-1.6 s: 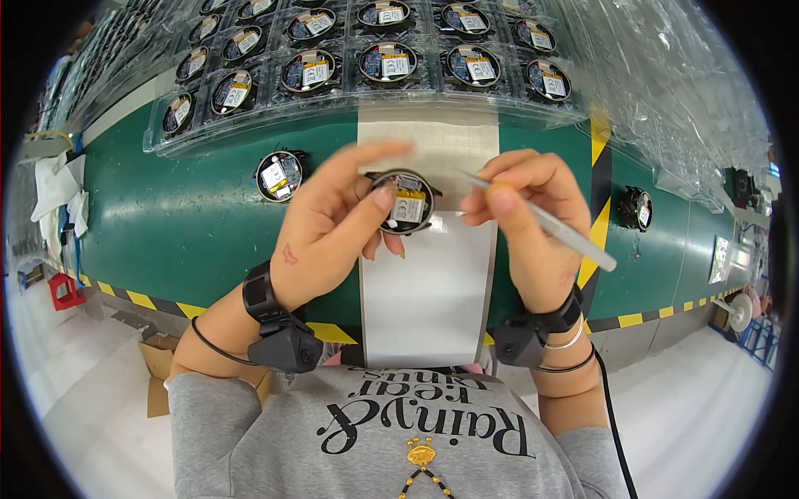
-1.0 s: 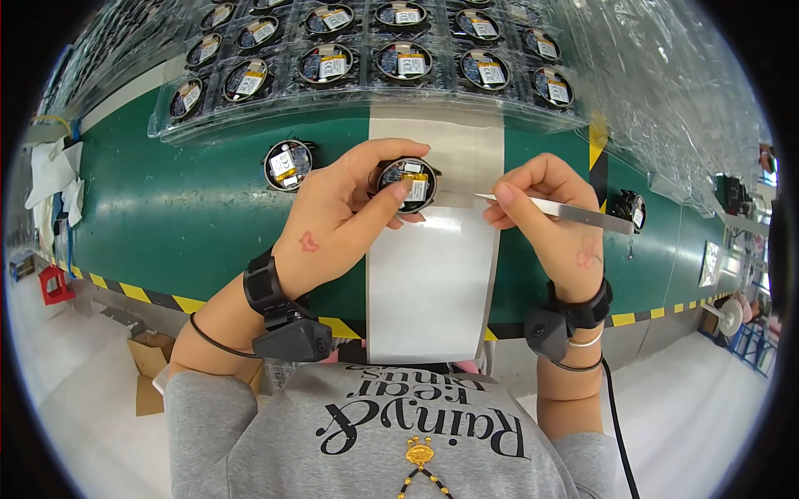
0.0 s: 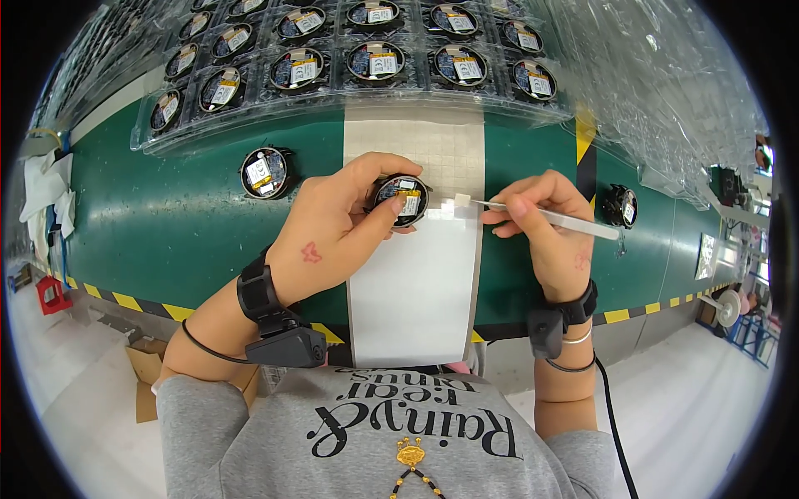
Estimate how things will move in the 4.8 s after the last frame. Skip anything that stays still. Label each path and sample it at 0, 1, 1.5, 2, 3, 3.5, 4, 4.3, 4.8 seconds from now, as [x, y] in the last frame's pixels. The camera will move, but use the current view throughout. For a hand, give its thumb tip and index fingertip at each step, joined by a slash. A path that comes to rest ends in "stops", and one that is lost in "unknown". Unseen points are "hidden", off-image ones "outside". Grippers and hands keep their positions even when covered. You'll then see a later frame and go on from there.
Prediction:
metal tweezers: [549, 217] [494, 230] [494, 235] [494, 239] [479, 255] [529, 232] [501, 240] [515, 240] [506, 243]
round black watch case: [401, 200] [407, 215] [405, 217] [403, 219] [397, 221] [395, 152] outside stops
left hand: [396, 202]/[410, 168] [389, 206]/[419, 173] [389, 204]/[418, 175] [385, 203]/[418, 176] [389, 197]/[418, 187] [386, 116]/[416, 110] outside outside [272, 196]/[274, 136]
right hand: [509, 199]/[516, 206] [455, 216]/[471, 210] [451, 221]/[469, 212] [451, 226]/[469, 215] [435, 228]/[450, 224] [487, 203]/[503, 196] [459, 204]/[472, 203] [466, 203]/[480, 202] [459, 214]/[474, 211]

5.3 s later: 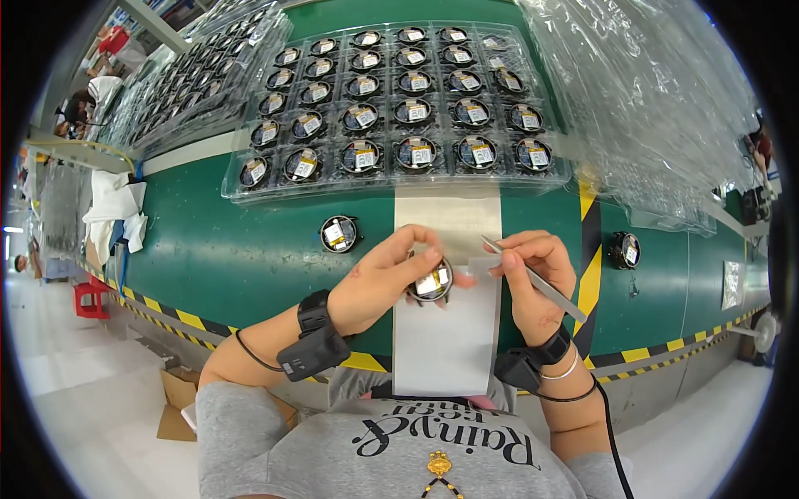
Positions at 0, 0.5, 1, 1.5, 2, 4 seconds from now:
metal tweezers: [537, 281] [517, 295] [508, 296] [511, 296] [539, 267] [509, 290]
round black watch case: [431, 278] [444, 266] [444, 274] [444, 276] [435, 264] [445, 274]
left hand: [437, 260]/[443, 256] [438, 255]/[453, 236] [437, 260]/[455, 253] [439, 263]/[455, 251] [430, 259]/[448, 242] [437, 267]/[462, 246]
right hand: [502, 255]/[511, 253] [474, 280]/[492, 268] [468, 282]/[487, 273] [467, 279]/[487, 271] [505, 244]/[513, 249] [480, 280]/[496, 275]

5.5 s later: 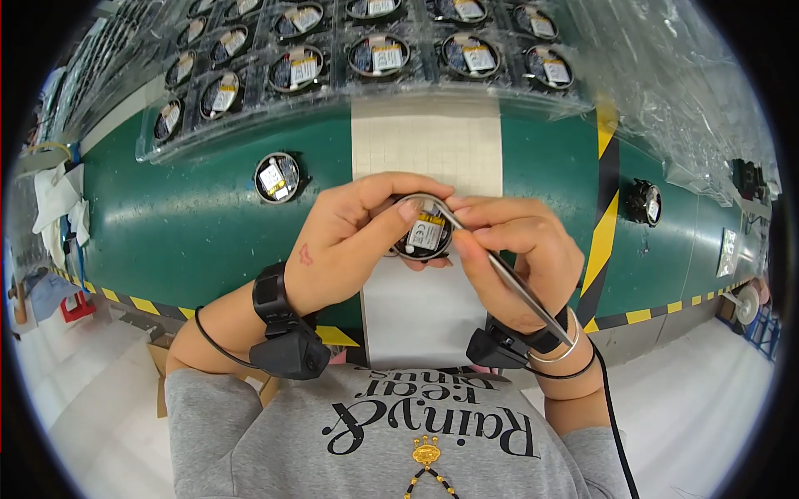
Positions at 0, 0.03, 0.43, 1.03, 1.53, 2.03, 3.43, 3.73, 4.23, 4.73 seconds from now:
metal tweezers: [506, 272] [510, 275] [553, 253] [540, 251] [543, 246] [534, 250] [545, 231] [539, 227] [529, 223] [525, 219]
round black watch case: [422, 227] [423, 227] [438, 88] outside stops
round black watch case: [277, 177] [277, 177] [277, 177] [277, 177] [277, 177] [282, 196] [407, 210] [400, 212] [392, 197] [397, 200]
left hand: [410, 207]/[443, 193] [410, 206]/[443, 192] [412, 58]/[442, 52] outside outside [295, 203]/[296, 154] [391, 194]/[424, 172] [383, 188]/[421, 173] [377, 182]/[404, 167] [387, 187]/[406, 171]
right hand: [459, 240]/[481, 237] [459, 241]/[482, 238] [506, 220]/[527, 219] [497, 209]/[513, 212] [495, 205]/[510, 206] [487, 213]/[500, 213] [506, 203]/[520, 206] [492, 200]/[506, 206] [475, 203]/[491, 211] [476, 200]/[491, 207]

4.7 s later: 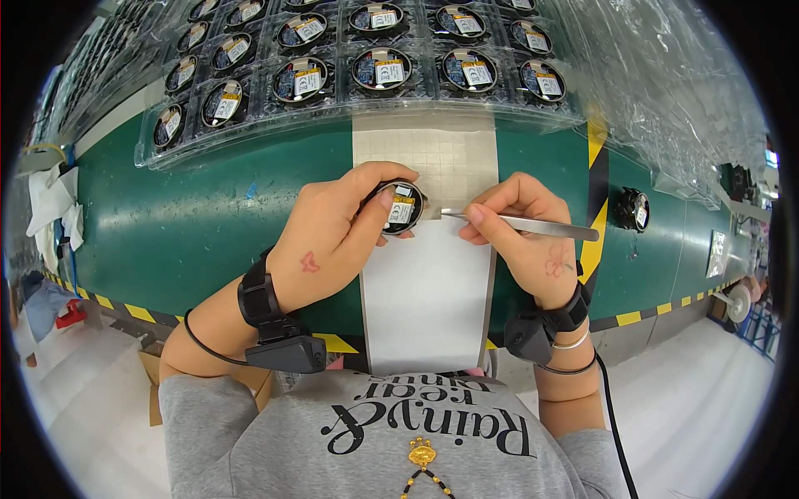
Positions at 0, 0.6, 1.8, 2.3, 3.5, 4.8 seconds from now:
metal tweezers: [522, 225] [524, 258] [512, 272] [500, 282] [549, 255] [520, 35]
round black watch case: [398, 206] [430, 233] [428, 240] [428, 237] [416, 26] outside
clear plastic tray of watch cases: [346, 25] [346, 25] [346, 25] [346, 25] [346, 25] outside
left hand: [389, 193]/[407, 177] [411, 219]/[449, 185] [410, 226]/[451, 193] [411, 221]/[452, 198] [436, 52]/outside [180, 61]/[176, 55]
right hand: [475, 206]/[490, 213] [487, 244]/[509, 236] [461, 255]/[492, 247] [461, 257]/[489, 255] [507, 221]/[527, 223] [548, 49]/[550, 41]

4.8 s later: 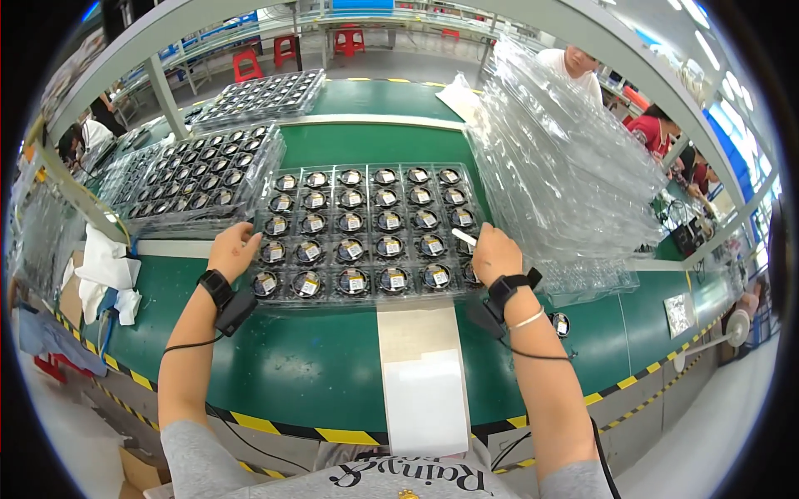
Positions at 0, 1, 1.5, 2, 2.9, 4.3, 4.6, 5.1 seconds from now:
metal tweezers: [467, 238] [504, 185] [351, 127] [269, 157] [464, 350] [466, 370] stops
round black watch case: [462, 218] [479, 184] [315, 133] [259, 157] hidden hidden hidden hidden
round black watch case: [454, 197] [472, 160] [320, 117] [265, 141] hidden hidden hidden hidden
round black watch case: [449, 177] [463, 139] [311, 102] [264, 127] hidden hidden hidden hidden
clear plastic tray of watch cases: [370, 225] [359, 195] [241, 157] [202, 171] stops
left hand: [257, 235]/[251, 227] [246, 182]/[243, 184] [153, 161]/[155, 161] [144, 175]/[143, 174] [283, 273]/[286, 269] [282, 249]/[271, 247] [287, 247]/[273, 244] [291, 217]/[280, 218]
right hand: [484, 243]/[486, 236] [508, 197]/[514, 195] [344, 141]/[356, 139] [266, 161]/[280, 162] [451, 333]/[436, 353] [455, 355]/[448, 374] [456, 356]/[450, 374] [459, 352]/[457, 373]

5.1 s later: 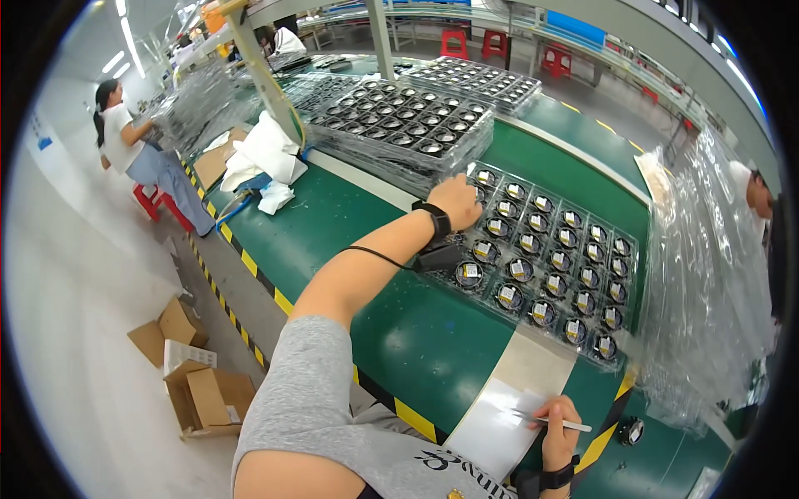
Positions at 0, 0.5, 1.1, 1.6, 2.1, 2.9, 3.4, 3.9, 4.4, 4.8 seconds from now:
metal tweezers: [553, 422] [559, 417] [558, 420] [552, 421] [544, 417] [539, 409] [538, 409] [554, 415] [549, 413] [524, 395]
round black watch case: hidden hidden hidden hidden hidden hidden hidden [516, 334] [488, 338] [489, 335]
round black watch case: hidden hidden hidden hidden hidden hidden hidden hidden [462, 323] [450, 367]
left hand: [477, 203]/[465, 197] [489, 215]/[473, 198] [495, 195]/[485, 187] [489, 192]/[476, 177] [487, 169]/[475, 158] [481, 161]/[470, 150] [519, 366]/[527, 348] [529, 362]/[522, 343] [488, 334]/[484, 321] [463, 332]/[468, 360]
right hand: [555, 403]/[539, 419] [557, 401]/[547, 410] [557, 401]/[546, 413] [550, 403]/[537, 414] [541, 403]/[528, 411] [534, 396]/[524, 404] [534, 397]/[526, 404] [537, 407]/[532, 410] [527, 410]/[529, 404] [506, 393]/[506, 382]

